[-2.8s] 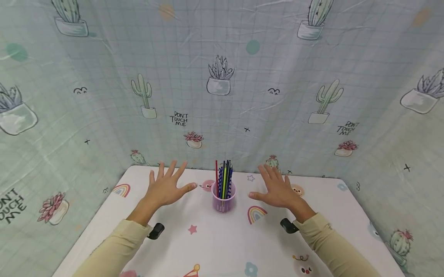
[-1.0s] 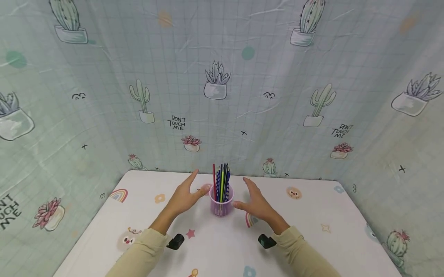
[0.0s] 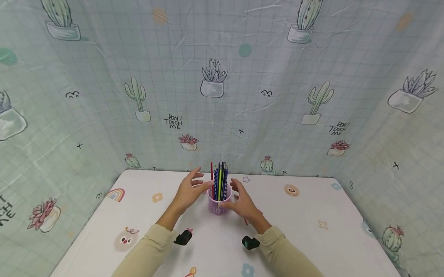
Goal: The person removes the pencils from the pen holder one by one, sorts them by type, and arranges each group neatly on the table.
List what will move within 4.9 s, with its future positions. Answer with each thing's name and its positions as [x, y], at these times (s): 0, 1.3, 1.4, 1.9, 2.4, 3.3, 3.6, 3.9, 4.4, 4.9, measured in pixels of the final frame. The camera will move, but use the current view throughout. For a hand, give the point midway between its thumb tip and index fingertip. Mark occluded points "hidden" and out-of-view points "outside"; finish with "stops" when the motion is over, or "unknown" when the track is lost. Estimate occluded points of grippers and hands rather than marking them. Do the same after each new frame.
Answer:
red pencil: [212, 182] [213, 184] [214, 184] [214, 182] [209, 172] [198, 168] [195, 171] [191, 177] [184, 186] [175, 195]
left hand: [205, 174] [213, 173] [213, 173] [213, 170] [207, 158] [198, 153] [195, 156] [191, 161] [185, 171] [178, 179]

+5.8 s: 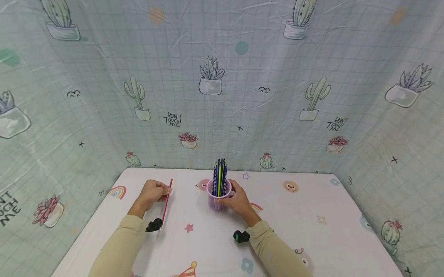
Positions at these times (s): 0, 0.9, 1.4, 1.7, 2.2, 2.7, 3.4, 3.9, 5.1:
red pencil: [166, 205] [161, 213] [160, 215] stops
left hand: [168, 191] [163, 199] [162, 201] [160, 201] [163, 198] [177, 186] [195, 184] [205, 188] [213, 188]

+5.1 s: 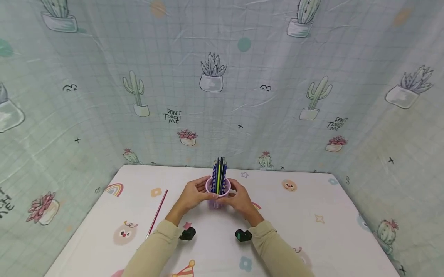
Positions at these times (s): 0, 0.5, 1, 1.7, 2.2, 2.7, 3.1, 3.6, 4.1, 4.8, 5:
neon yellow-green pencil: [219, 182] [219, 182] [219, 182] [219, 182] [219, 182] [215, 182] [215, 182] [216, 181] [219, 174] [228, 160] [234, 156]
right hand: [219, 189] [226, 187] [232, 180] [217, 175] [215, 172] [213, 171] [211, 173] [211, 173] [217, 162] [228, 144] [233, 141]

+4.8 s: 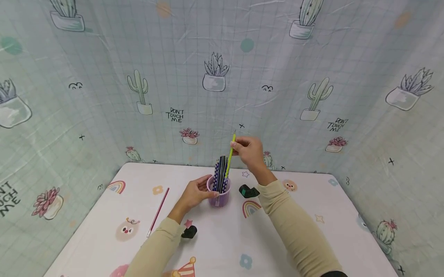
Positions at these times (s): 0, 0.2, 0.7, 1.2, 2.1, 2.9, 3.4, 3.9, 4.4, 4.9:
neon yellow-green pencil: [230, 158] [235, 155] [249, 159] [258, 168] [258, 189] [257, 202] [257, 208] [256, 212] stops
right hand: [229, 143] [235, 140] [248, 144] [255, 153] [255, 175] [253, 188] [253, 195] [253, 200] [253, 203] [254, 199]

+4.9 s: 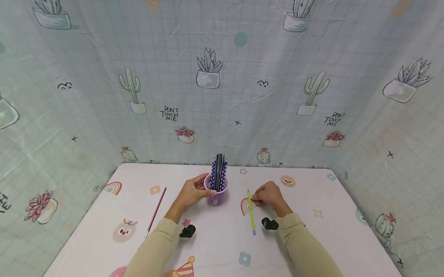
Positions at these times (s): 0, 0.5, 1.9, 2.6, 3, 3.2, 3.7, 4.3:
left hand: [211, 183] [211, 183] [211, 183] [210, 182] [207, 169] [213, 168] [219, 169] [222, 170]
right hand: [252, 197] [245, 190] [218, 187] [214, 187] stops

